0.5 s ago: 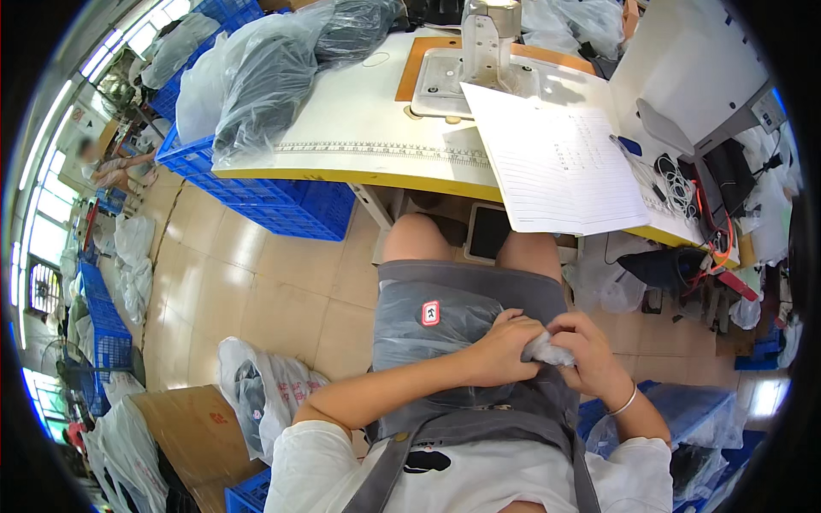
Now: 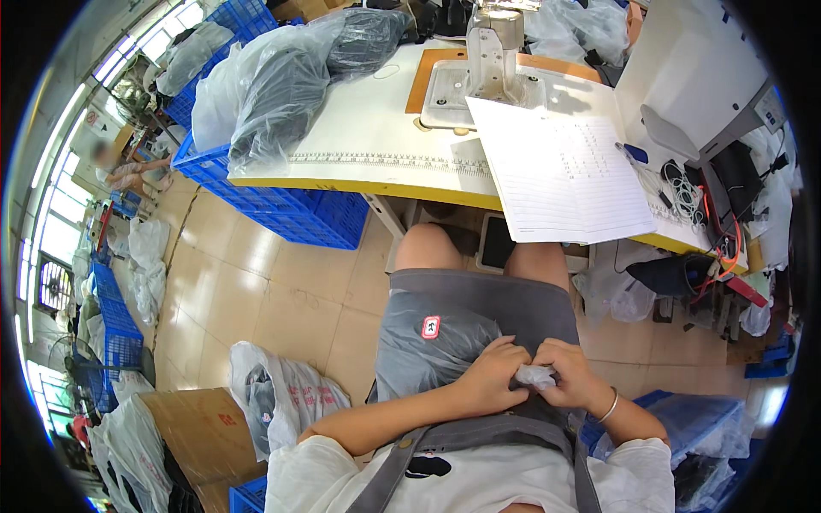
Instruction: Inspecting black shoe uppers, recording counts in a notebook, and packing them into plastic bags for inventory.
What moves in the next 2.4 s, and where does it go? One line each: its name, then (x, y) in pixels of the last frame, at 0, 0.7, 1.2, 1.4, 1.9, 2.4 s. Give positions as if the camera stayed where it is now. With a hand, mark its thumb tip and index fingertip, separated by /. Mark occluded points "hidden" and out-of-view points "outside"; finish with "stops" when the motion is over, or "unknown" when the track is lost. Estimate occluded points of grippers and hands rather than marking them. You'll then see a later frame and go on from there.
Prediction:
translucent plastic bag of black shoe uppers with red-and-white label: (440, 351) (433, 347) (430, 337) (429, 337) (432, 331) (426, 337)
left hand: (525, 397)/(531, 373) (515, 344)/(516, 330) (515, 311)/(510, 301) (503, 325)/(502, 313) (506, 324)/(507, 323) (488, 351)/(490, 320)
right hand: (533, 382)/(533, 366) (527, 354)/(526, 345) (518, 330)/(525, 321) (514, 323)/(523, 319) (511, 335)/(515, 314) (528, 331)/(526, 323)

